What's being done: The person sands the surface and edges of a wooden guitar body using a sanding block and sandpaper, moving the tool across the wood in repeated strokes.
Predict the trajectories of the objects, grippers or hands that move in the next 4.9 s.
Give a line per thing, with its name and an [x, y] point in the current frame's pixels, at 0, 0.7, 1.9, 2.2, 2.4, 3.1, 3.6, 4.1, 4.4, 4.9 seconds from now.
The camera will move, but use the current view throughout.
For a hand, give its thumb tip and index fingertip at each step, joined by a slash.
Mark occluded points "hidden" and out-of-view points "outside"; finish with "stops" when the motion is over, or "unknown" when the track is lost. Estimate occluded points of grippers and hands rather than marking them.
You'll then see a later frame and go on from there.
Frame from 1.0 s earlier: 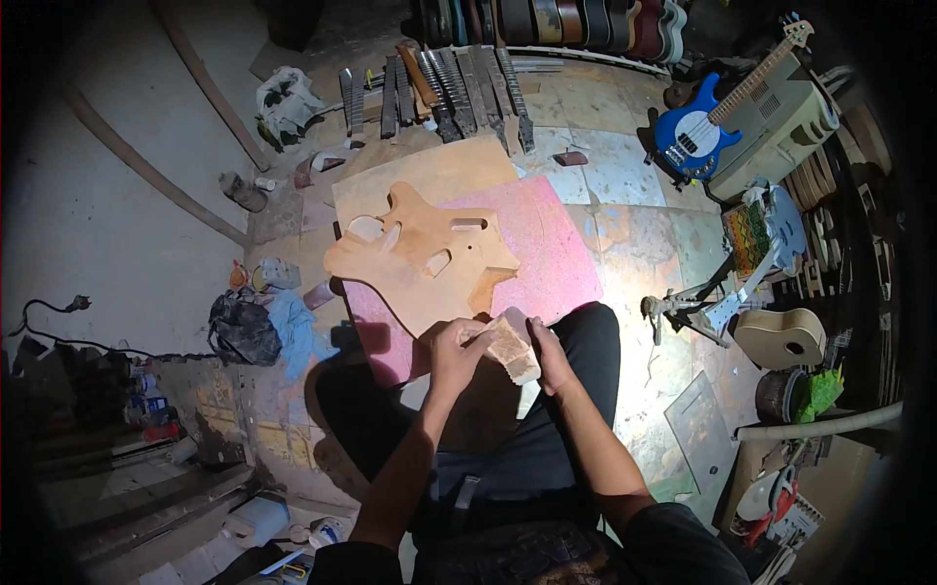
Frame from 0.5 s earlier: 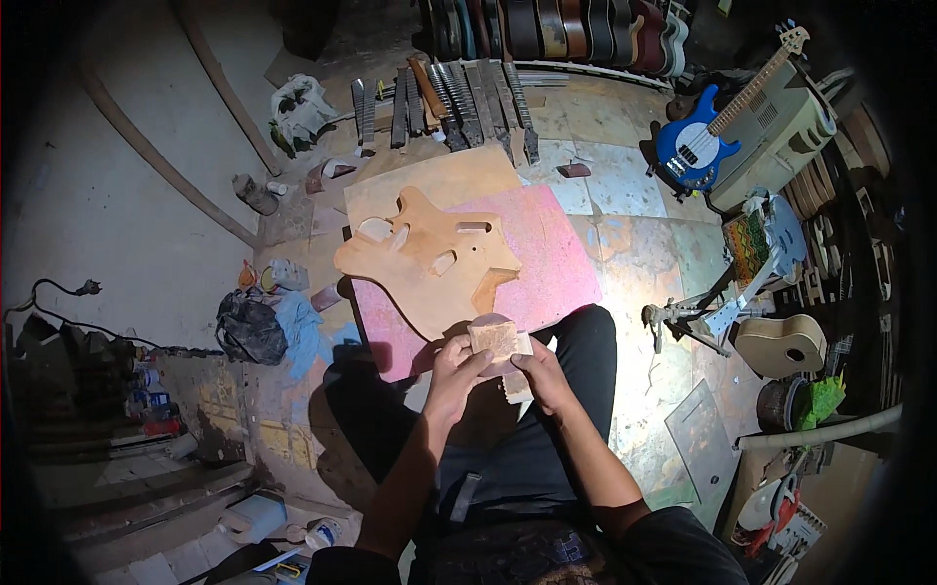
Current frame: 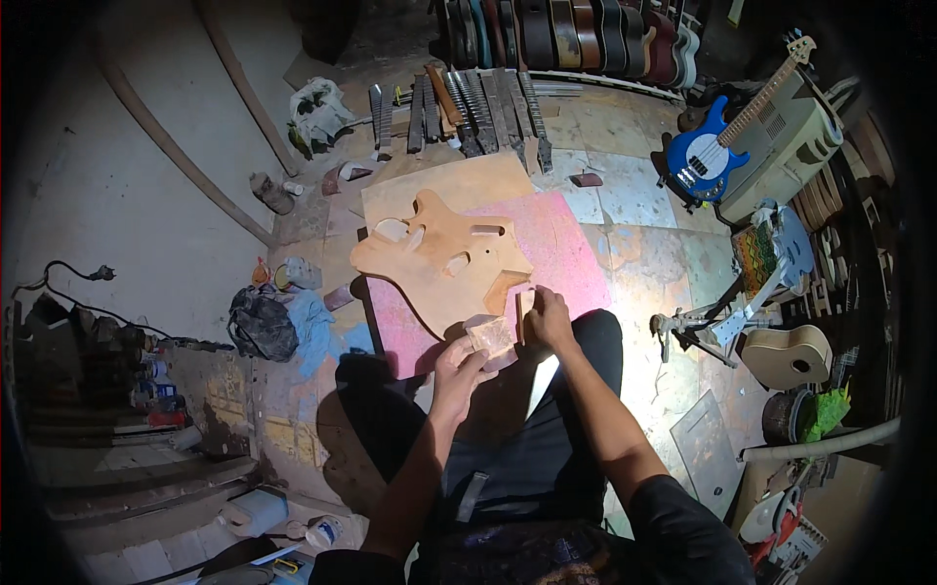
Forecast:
small worn sandpaper piece: [492, 338] [488, 352] [571, 306] [578, 302] [569, 296] [530, 280] stops
large maroon sandpaper sheet: [337, 298] [337, 298] [337, 298] [348, 290] [327, 286] [346, 283] [460, 388] [489, 432] [478, 447] [476, 432]
left hand: [484, 350]/[484, 336] [486, 357]/[490, 345] [372, 315]/[358, 309] [372, 298]/[356, 300] [329, 303]/[326, 302] [415, 320]/[385, 285] [440, 365]/[434, 349] [488, 391]/[484, 383] [494, 399]/[495, 390] [497, 408]/[492, 406]
right hand: [533, 311]/[537, 289] [497, 348]/[499, 337] [589, 285]/[578, 292] [599, 280]/[584, 288] [593, 279]/[573, 291] [429, 351]/[430, 297] [484, 398]/[492, 367] [512, 394]/[508, 378] [517, 381]/[509, 371] [515, 404]/[517, 393]

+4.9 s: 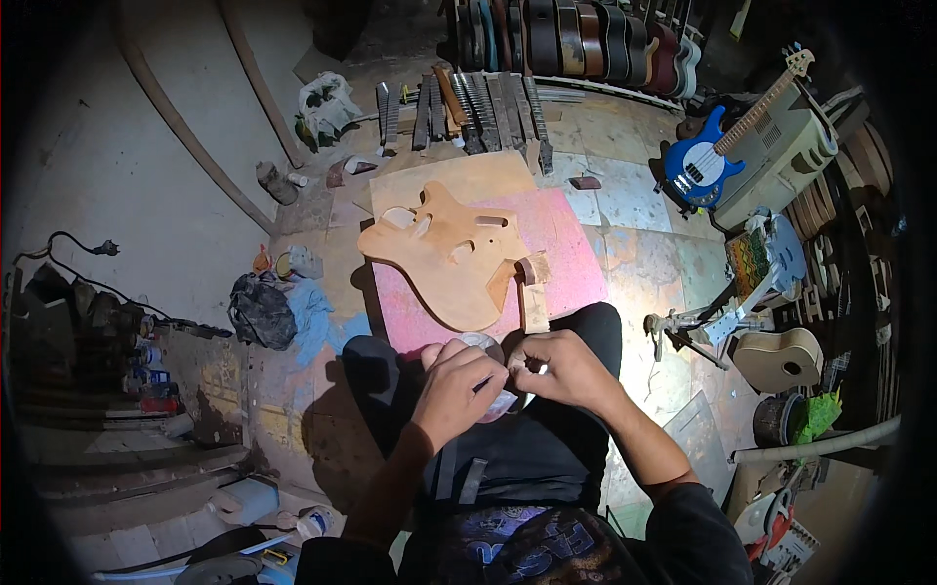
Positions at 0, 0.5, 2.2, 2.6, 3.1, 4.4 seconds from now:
large maroon sandpaper sheet: [493, 380] [498, 369] [499, 394] [506, 402] [511, 407] [504, 396]
right hand: [520, 376]/[522, 367] [517, 388]/[522, 376] [530, 362]/[532, 352] [516, 381]/[520, 371] [517, 385]/[523, 371] [506, 362]/[512, 375]

